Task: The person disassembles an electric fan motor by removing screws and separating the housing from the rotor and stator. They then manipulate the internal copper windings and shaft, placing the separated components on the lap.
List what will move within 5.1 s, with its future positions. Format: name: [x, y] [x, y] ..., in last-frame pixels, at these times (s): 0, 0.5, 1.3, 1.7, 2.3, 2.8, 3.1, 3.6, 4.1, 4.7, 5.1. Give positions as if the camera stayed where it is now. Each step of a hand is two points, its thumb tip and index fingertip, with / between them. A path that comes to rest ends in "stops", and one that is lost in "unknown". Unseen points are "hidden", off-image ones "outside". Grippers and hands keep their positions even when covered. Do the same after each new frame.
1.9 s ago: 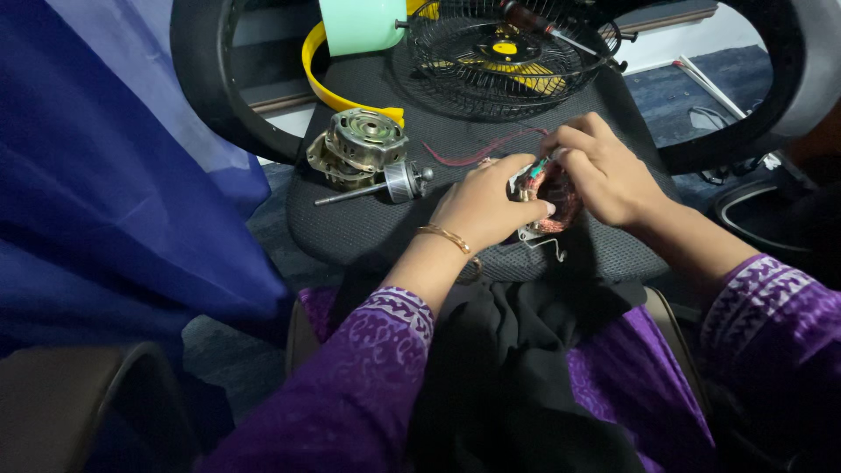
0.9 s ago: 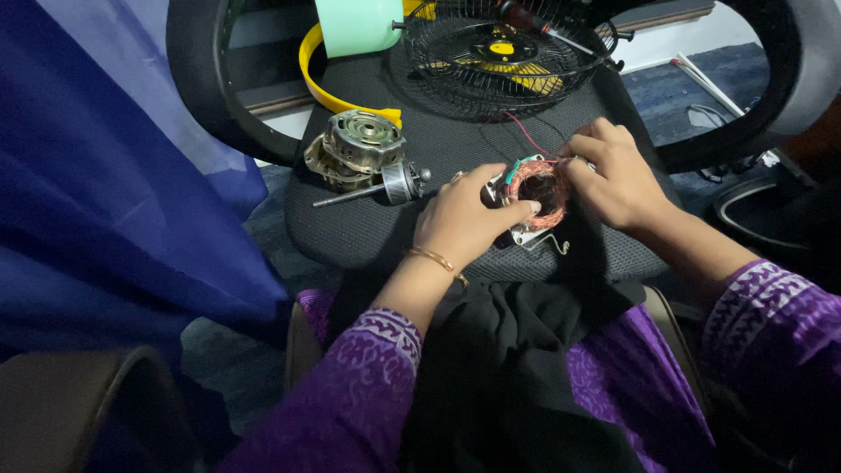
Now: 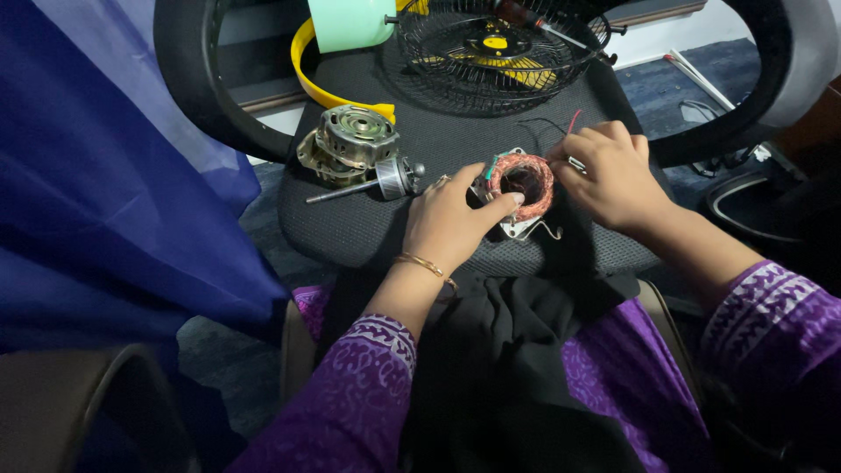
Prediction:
copper-wound stator with lead wires: [519, 189] [514, 187] [514, 184] [513, 181] [513, 174] [511, 167] [510, 157] [499, 165] [500, 164] [511, 172] [521, 183]
left hand: [518, 201]/[480, 166] [514, 196]/[473, 164] [519, 189]/[477, 171] [527, 182]/[472, 176] [520, 185]/[503, 146] [521, 170]/[493, 127] [521, 155]/[478, 112] [514, 157]/[474, 139] [516, 155]/[476, 137] [520, 169]/[496, 137] [527, 179]/[514, 149]
right hand: [562, 173]/[554, 163] [559, 179]/[549, 163] [559, 190]/[563, 176] [536, 202]/[558, 156] [532, 182]/[550, 153] [542, 171]/[544, 147] [545, 177]/[535, 153] [542, 207]/[532, 177] [541, 198]/[539, 179] [550, 164]/[548, 160] [547, 159]/[552, 158]

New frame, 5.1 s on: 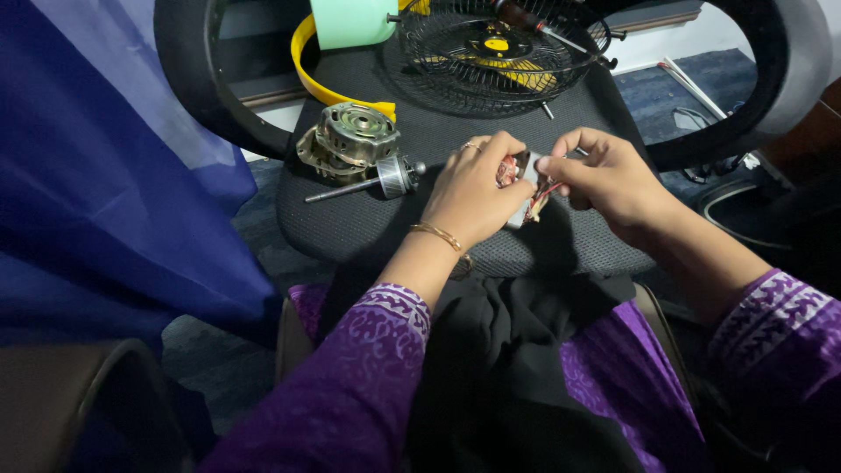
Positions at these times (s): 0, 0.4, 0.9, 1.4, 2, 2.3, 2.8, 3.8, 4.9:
copper-wound stator with lead wires: [522, 187] [519, 190] [500, 198] [494, 196] [487, 180] [483, 178] [498, 170] [513, 203] [515, 227]
long silver bolt: [548, 110] [548, 110] [548, 110] [548, 110] [548, 110] [548, 110] [548, 110] [548, 110] [543, 129]
left hand: [528, 182]/[515, 152] [537, 190]/[508, 160] [519, 191]/[487, 170] [502, 197]/[498, 166] [511, 210]/[497, 167] [495, 197]/[478, 164] [493, 163]/[476, 146] [506, 176]/[478, 170] [509, 178]/[501, 192]
right hand: [548, 163]/[553, 162] [569, 162]/[561, 156] [549, 162]/[541, 148] [527, 180]/[515, 137] [533, 179]/[517, 131] [541, 188]/[532, 142] [545, 177]/[533, 142] [547, 175]/[533, 172] [553, 145]/[565, 141]

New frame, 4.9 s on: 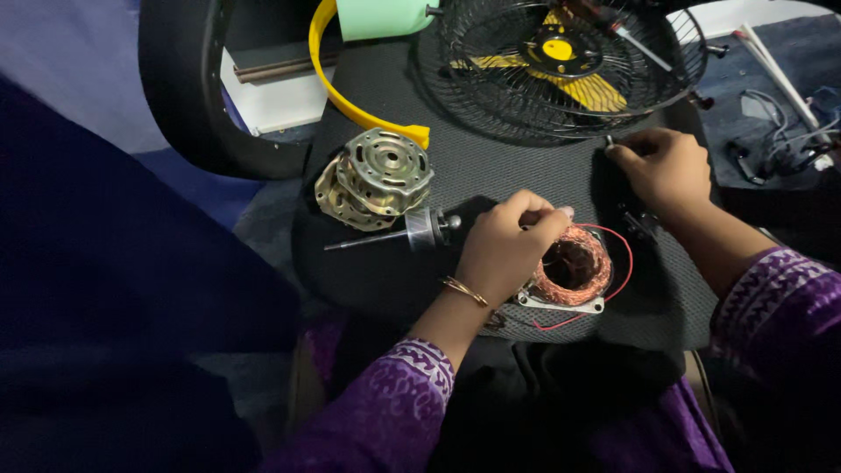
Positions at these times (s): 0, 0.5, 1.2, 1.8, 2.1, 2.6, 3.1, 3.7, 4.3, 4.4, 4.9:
copper-wound stator with lead wires: [568, 268] [561, 266] [562, 256] [567, 255] [564, 251] [564, 254] [572, 252] [575, 252] [575, 251] [575, 255] [578, 259]
long silver bolt: [610, 142] [630, 149] [657, 216] hidden hidden hidden [659, 213] [659, 213] [659, 213] hidden hidden
left hand: [569, 213]/[554, 221] [564, 213]/[547, 218] [552, 228]/[504, 178] [523, 241]/[502, 219] [533, 267]/[524, 252] [541, 258]/[535, 260] [578, 260]/[559, 266] [618, 296]/[587, 296] [598, 306]/[578, 313] [603, 305]/[575, 301] [572, 302]/[557, 311]
right hand: [613, 153]/[626, 147] [640, 158]/[651, 159] [674, 219]/[679, 219] [645, 216]/[638, 212] [608, 225]/[606, 209] [610, 240]/[608, 212] [617, 263]/[616, 244] [606, 280]/[610, 270] [600, 280]/[605, 265] [605, 274]/[608, 249] [601, 290]/[592, 269]

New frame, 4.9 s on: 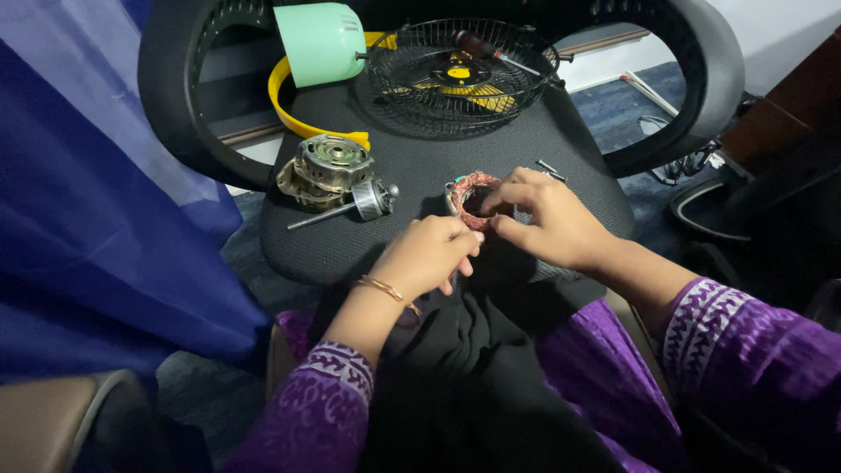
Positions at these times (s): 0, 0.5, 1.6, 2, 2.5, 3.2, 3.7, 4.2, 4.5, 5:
left hand: [479, 238]/[475, 255] [457, 239]/[458, 242] [438, 233]/[443, 226] [429, 227]/[430, 224] [433, 207]/[439, 198] [440, 203]/[444, 188] [439, 194]/[422, 166] [444, 184]/[451, 153] [453, 180]/[438, 154] [454, 174]/[454, 187]

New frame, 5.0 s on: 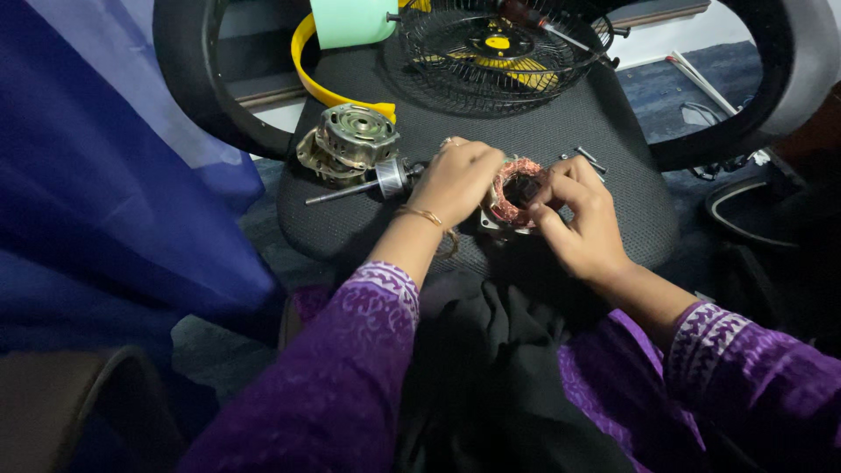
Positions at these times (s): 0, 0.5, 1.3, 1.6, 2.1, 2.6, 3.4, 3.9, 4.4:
copper-wound stator with lead wires: [515, 196] [507, 197] [495, 192] [506, 199] [506, 193] [505, 190] [497, 188] stops
left hand: [496, 153]/[493, 167] [496, 171]/[486, 165] [494, 173]/[472, 165] [489, 184]/[467, 175] [488, 182]/[474, 184] [490, 177]/[472, 167] [486, 172]/[469, 164] [488, 167]/[468, 161] [446, 154]/[431, 149]
right hand: [538, 210]/[545, 207] [532, 207]/[537, 182] [518, 157]/[521, 133] [509, 129]/[522, 71] [529, 117]/[524, 100] [509, 135]/[510, 101] [520, 161]/[525, 138] [518, 164]/[521, 163] [521, 161]/[524, 161]

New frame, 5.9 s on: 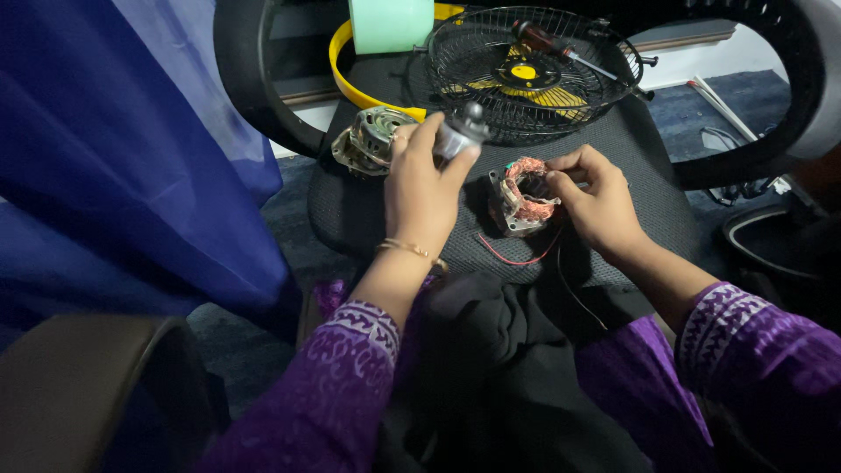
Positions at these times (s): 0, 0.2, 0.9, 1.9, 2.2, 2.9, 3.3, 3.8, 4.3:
copper-wound stator with lead wires: [526, 196] [527, 195] [534, 202] [530, 188] [530, 194] [523, 170] [516, 166] [512, 180] [513, 177]
silver rotor with shaft: [460, 137] [480, 121] [542, 132] [565, 153] [561, 147] [557, 142] [548, 140] [544, 179] [543, 172]
left hand: [474, 150]/[439, 116] [492, 135]/[457, 108] [555, 155]/[533, 117] [533, 236]/[498, 150] [528, 243]/[499, 158] [528, 202]/[515, 143] [518, 194]/[507, 136] [510, 215]/[496, 131] [508, 220]/[501, 133]
right hand: [552, 176]/[554, 173] [552, 177]/[552, 173] [566, 141]/[552, 142] [560, 167]/[573, 138] [558, 158]/[566, 131] [568, 149]/[554, 147] [557, 155]/[544, 146] [551, 187]/[539, 183] [559, 177]/[555, 164]

